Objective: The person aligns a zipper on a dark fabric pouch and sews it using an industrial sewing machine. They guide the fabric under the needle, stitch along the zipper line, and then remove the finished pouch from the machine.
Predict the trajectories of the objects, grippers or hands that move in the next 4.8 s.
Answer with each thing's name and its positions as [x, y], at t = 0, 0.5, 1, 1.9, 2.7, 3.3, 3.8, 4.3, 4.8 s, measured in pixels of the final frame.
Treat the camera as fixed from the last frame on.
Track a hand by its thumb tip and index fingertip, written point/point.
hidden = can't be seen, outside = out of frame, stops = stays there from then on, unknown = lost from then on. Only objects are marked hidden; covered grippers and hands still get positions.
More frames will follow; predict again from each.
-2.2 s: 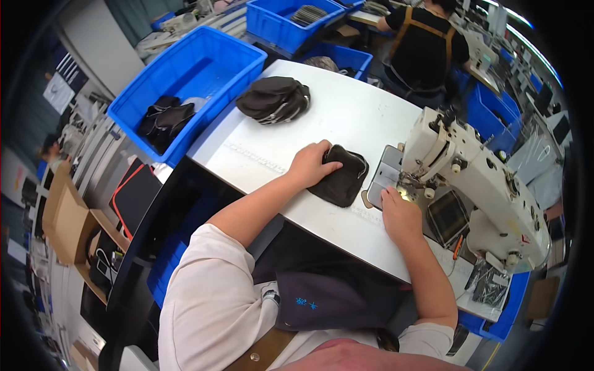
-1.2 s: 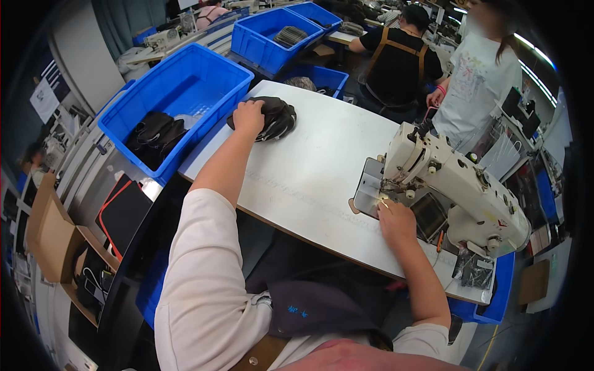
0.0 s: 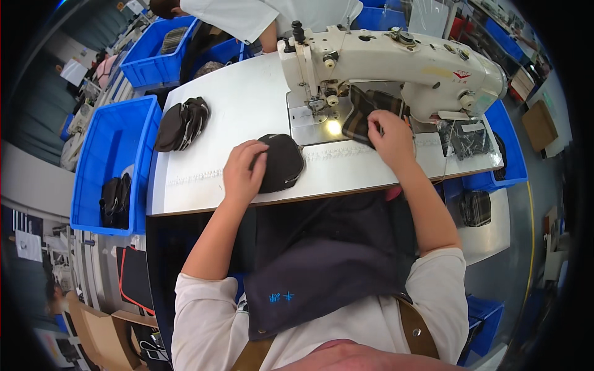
dark zippered fabric pouch: [277, 163] [266, 174] [274, 203] [296, 229] [305, 234] [305, 221] [307, 222] [315, 224] [317, 223]
plaid fabric panel: [366, 117] [318, 147] [306, 141] stops
left hand: [262, 154]/[263, 145] [258, 158]/[246, 155] [259, 192]/[252, 189] [282, 202]/[284, 212] [300, 212]/[293, 215] [274, 180]/[279, 194] [275, 179]/[285, 190] [301, 200]/[302, 208] [300, 206]/[294, 211]
right hand: [369, 125]/[370, 121] [320, 157]/[314, 142] [270, 173]/[275, 185] [290, 218]/[292, 220] [311, 224]/[317, 228] [309, 199]/[313, 210] [311, 199]/[312, 210] [316, 215]/[316, 219] [333, 201]/[336, 208]

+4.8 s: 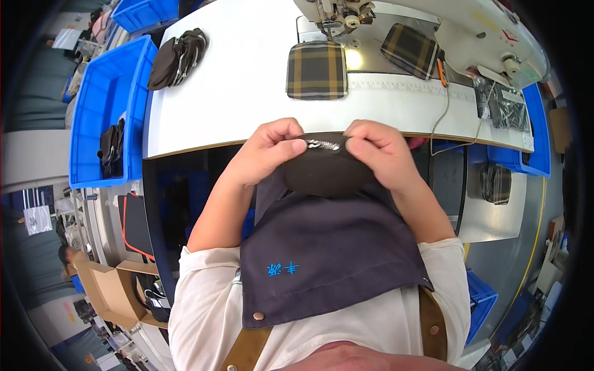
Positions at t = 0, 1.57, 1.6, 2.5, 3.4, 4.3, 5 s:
dark zippered fabric pouch: [325, 167] [332, 173] [332, 172] [328, 145] [296, 105] [287, 92] [293, 96]
left hand: [305, 145]/[298, 150] [318, 153]/[316, 156] [313, 152]/[312, 155] [292, 127]/[298, 128] [308, 73]/[310, 76] [303, 61]/[303, 63] [308, 63]/[308, 61]
right hand: [346, 143]/[349, 152] [346, 141]/[353, 157] [352, 137]/[358, 153] [365, 114]/[350, 119] [332, 101]/[337, 93] [329, 99]/[327, 92] [337, 111]/[330, 99]

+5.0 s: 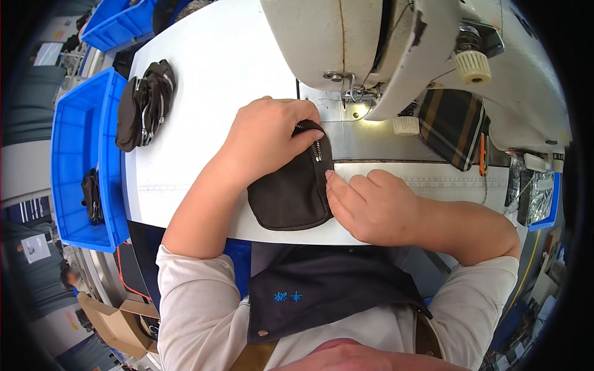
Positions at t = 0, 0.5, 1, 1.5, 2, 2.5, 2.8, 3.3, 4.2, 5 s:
dark zippered fabric pouch: [291, 184] [289, 183] [290, 182] [298, 132] [301, 126] [297, 107] [300, 106] [300, 98] [302, 98] [296, 88]
left hand: [312, 129]/[311, 123] [310, 128]/[306, 119] [310, 125]/[305, 120] [327, 76]/[338, 62] [312, 87]/[309, 70] [321, 154]/[336, 120] [329, 157]/[338, 123] [327, 144]/[337, 110] [317, 136]/[338, 115] [323, 126]/[339, 112]
right hand: [347, 205]/[339, 190] [347, 204]/[338, 188] [347, 204]/[340, 187] [362, 157]/[347, 137] [364, 146]/[354, 131] [350, 153]/[362, 143] [357, 162]/[360, 145] [351, 164]/[347, 142] [352, 166]/[340, 144] [346, 154]/[344, 133]

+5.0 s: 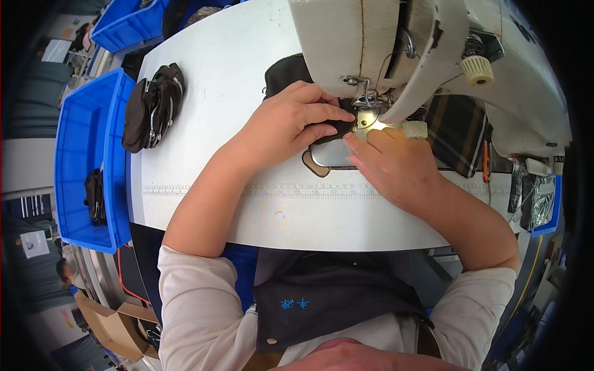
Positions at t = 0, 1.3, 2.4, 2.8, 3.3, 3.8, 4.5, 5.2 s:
dark zippered fabric pouch: [306, 96] [306, 93] [305, 88] [303, 87] [298, 88] [297, 89] [296, 95] [295, 110]
left hand: [332, 134]/[348, 120] [339, 124]/[342, 116] [341, 118]/[344, 111] [339, 120]/[343, 112] [339, 116]/[339, 111] [341, 113]/[340, 107] [339, 113]/[340, 107] [341, 158]/[343, 120]
right hand: [354, 162]/[353, 141] [350, 164]/[347, 139] [344, 162]/[346, 135] [345, 162]/[348, 137] [348, 159]/[350, 134] [349, 158]/[350, 133] [352, 152]/[354, 133] [373, 150]/[359, 134]

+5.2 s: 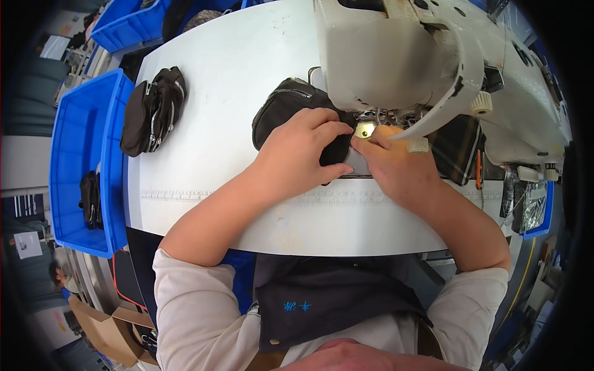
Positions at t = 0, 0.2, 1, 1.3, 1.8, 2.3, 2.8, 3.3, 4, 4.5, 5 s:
dark zippered fabric pouch: [297, 119] [299, 117] [298, 120] [297, 125] [305, 144] [305, 141] [312, 146] [313, 146] [308, 136] stops
left hand: [341, 166]/[344, 130] [334, 161]/[346, 135] [338, 147]/[349, 128] [341, 143]/[344, 124] [345, 144]/[345, 127] [341, 140]/[343, 124] [342, 116]/[328, 112] [342, 117]/[331, 103] [335, 160]/[348, 135] [334, 172]/[352, 149] [332, 165]/[349, 149]
right hand: [371, 159]/[358, 143] [371, 162]/[356, 147] [367, 168]/[360, 152] [372, 164]/[360, 153] [377, 162]/[369, 154] [374, 168]/[366, 157] [375, 170]/[366, 163] [367, 173]/[361, 160] [364, 178]/[349, 155] [361, 194]/[355, 177] [358, 194]/[352, 177]

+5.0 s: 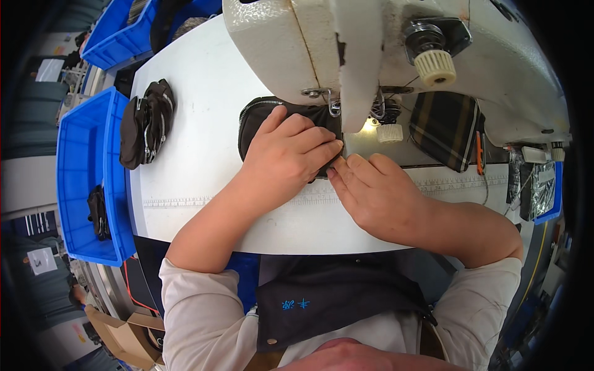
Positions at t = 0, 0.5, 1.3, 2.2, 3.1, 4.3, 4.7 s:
dark zippered fabric pouch: [288, 135] [289, 134] [284, 120] [286, 112] [284, 107] [289, 101] [287, 100]
left hand: [318, 161]/[334, 144] [323, 157]/[336, 140] [323, 144]/[338, 123] [315, 136]/[327, 126] [317, 127]/[330, 118] [318, 121]/[331, 104] [329, 123]/[329, 109]
right hand: [348, 189]/[340, 172] [347, 189]/[340, 172] [351, 174]/[338, 153] [353, 182]/[339, 160] [355, 167]/[338, 150] [349, 118]/[351, 115] [345, 123]/[349, 119]

